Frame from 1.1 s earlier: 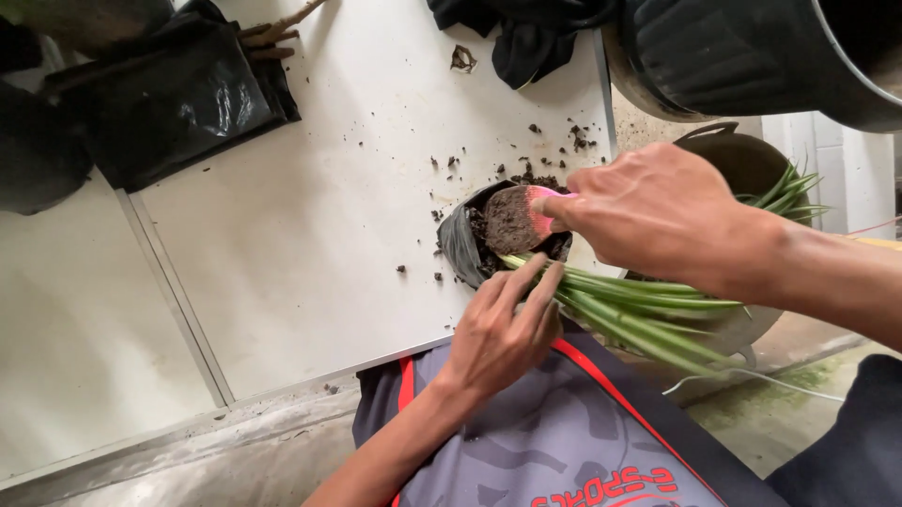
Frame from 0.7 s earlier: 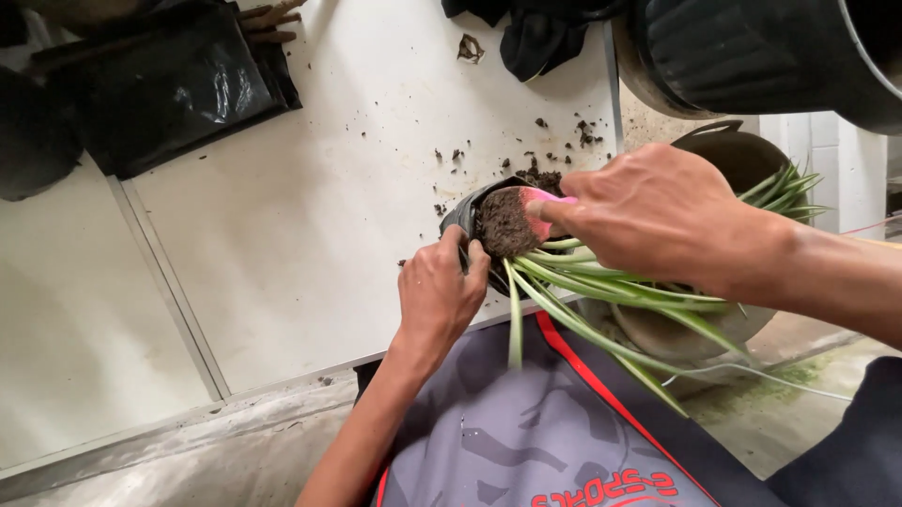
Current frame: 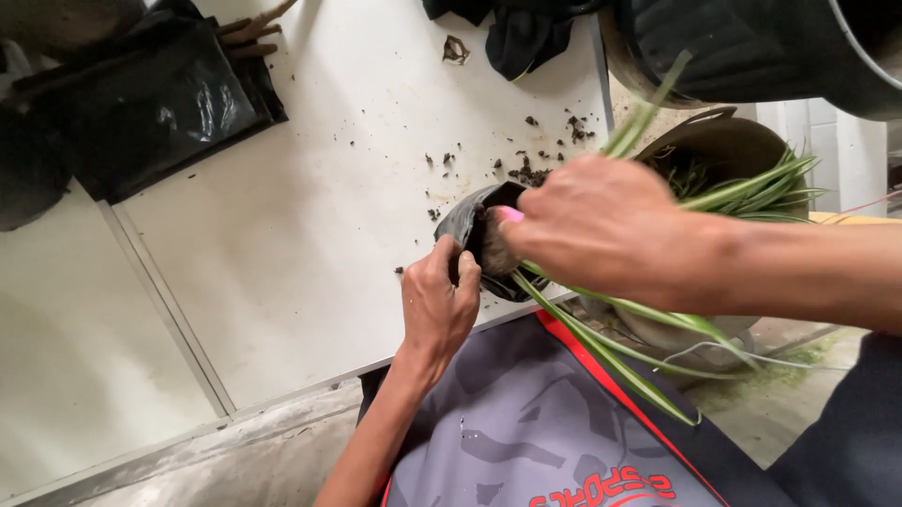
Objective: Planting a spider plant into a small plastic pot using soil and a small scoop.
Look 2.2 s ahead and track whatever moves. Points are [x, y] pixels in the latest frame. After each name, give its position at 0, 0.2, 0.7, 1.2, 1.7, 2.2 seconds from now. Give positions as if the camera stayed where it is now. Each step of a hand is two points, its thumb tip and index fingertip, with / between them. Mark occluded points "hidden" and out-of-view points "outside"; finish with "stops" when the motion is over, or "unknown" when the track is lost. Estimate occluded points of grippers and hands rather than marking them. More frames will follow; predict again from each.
small pink scoop: [505, 230] [487, 228] [504, 244] [514, 261] [525, 278] [561, 282]
left hand: [463, 253]/[457, 274] [464, 255]/[465, 269] [494, 283]/[464, 281] [496, 299]/[479, 327] stops
right hand: [505, 231]/[550, 231] [512, 239]/[525, 246] [526, 255]/[509, 246] [540, 272]/[490, 250] [563, 293]/[534, 269] [597, 289]/[598, 296]

